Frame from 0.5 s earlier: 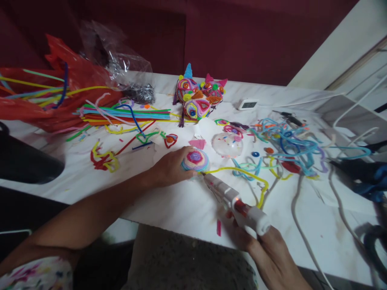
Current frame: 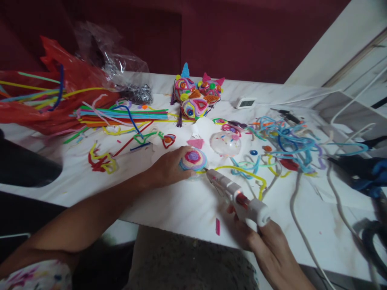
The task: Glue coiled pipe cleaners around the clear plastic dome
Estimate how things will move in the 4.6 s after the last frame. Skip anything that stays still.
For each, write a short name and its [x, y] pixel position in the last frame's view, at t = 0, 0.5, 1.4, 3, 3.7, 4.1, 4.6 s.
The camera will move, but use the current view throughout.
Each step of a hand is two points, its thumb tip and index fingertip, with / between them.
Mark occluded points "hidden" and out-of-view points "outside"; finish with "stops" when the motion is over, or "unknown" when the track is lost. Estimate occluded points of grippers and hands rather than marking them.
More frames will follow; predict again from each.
white hot glue gun: [240, 200] [239, 200] [241, 196] [242, 191] [230, 224] [223, 242] [228, 212]
yellow pipe cleaner: [242, 170] [242, 169] [241, 171] [239, 168] [245, 179] [238, 176] [239, 176]
right hand: [238, 218]/[222, 208] [236, 221]/[222, 212] [238, 215]/[229, 218] [241, 208]/[233, 212] unknown

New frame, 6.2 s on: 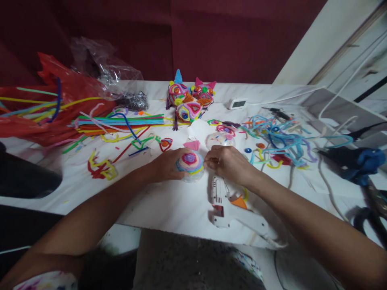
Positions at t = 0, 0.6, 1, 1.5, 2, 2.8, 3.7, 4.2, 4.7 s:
yellow pipe cleaner: [246, 192] [243, 189] [243, 189] [243, 186] [239, 177] [234, 175] [235, 168] [234, 167] [231, 164]
left hand: [185, 176]/[192, 153] [185, 166]/[192, 152] [187, 179]/[193, 152] [186, 175]/[191, 152] [185, 175]/[190, 152] stops
right hand: [209, 160]/[206, 167] [207, 160]/[197, 153] [209, 160]/[199, 156] [207, 159]/[198, 160] [206, 155]/[203, 161] [202, 155]/[199, 161] [205, 151]/[199, 158] [204, 154]/[200, 161] [196, 157]/[197, 156]

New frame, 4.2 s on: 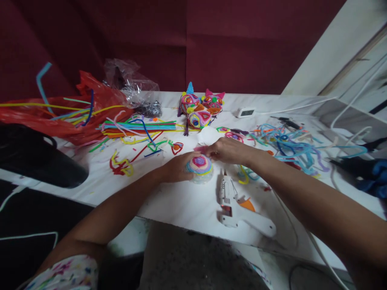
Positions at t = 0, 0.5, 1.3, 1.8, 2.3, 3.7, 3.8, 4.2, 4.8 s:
white hot glue gun: [234, 209] [234, 209] [234, 209] [234, 209] [234, 209] [212, 222] [212, 222] [212, 219] [213, 218]
yellow pipe cleaner: [242, 171] [239, 168] [241, 169] [242, 169] [234, 155] stops
right hand: [214, 157]/[209, 164] [205, 160]/[207, 159] [216, 159]/[211, 161] [219, 151]/[210, 156] unknown

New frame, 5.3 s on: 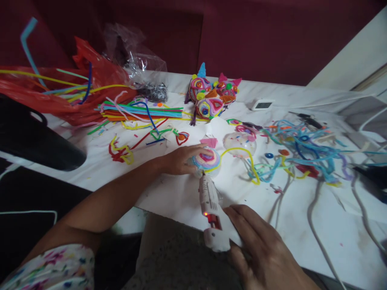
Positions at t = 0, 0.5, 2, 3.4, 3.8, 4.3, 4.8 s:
white hot glue gun: [218, 218] [217, 217] [237, 235] [237, 215] [230, 226] stops
right hand: [237, 235]/[219, 211] [236, 235]/[217, 210] [255, 253]/[240, 222] [250, 232]/[241, 208] [228, 203]/[220, 193] [210, 203]/[203, 174] [210, 195]/[204, 175]

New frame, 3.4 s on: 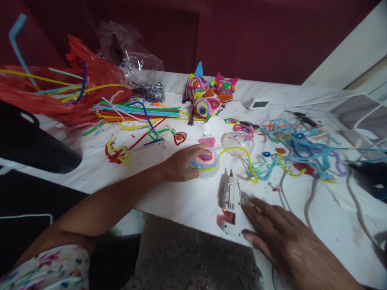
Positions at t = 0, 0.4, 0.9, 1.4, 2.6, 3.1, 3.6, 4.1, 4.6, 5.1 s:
left hand: [196, 172]/[210, 156] [196, 171]/[210, 156] [199, 171]/[210, 156] [198, 171]/[210, 152] [196, 171]/[209, 148] [196, 171]/[209, 148] [197, 171]/[208, 148] [196, 171]/[209, 147] [197, 169]/[207, 141] [198, 164]/[204, 141]
right hand: [248, 231]/[240, 207] [227, 202]/[219, 192] [209, 202]/[201, 174] [209, 195]/[202, 175] [218, 190]/[205, 177] [218, 183]/[211, 181] [221, 174]/[216, 177] [227, 166]/[222, 170] [243, 154]/[232, 146] [255, 172]/[240, 164]

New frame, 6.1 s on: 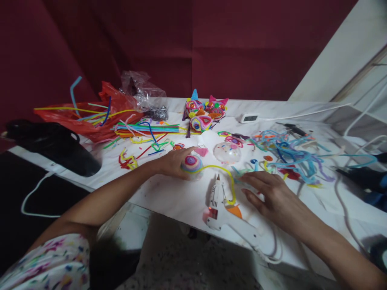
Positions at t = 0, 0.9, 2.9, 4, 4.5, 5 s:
white hot glue gun: [222, 213] [222, 213] hidden [226, 193] stops
yellow pipe cleaner: [229, 173] [223, 176] [212, 179] [205, 199] stops
left hand: [187, 180]/[196, 148] [189, 172]/[190, 153] [186, 172]/[191, 159] stops
right hand: [245, 186]/[234, 181] [227, 180]/[217, 174] unknown

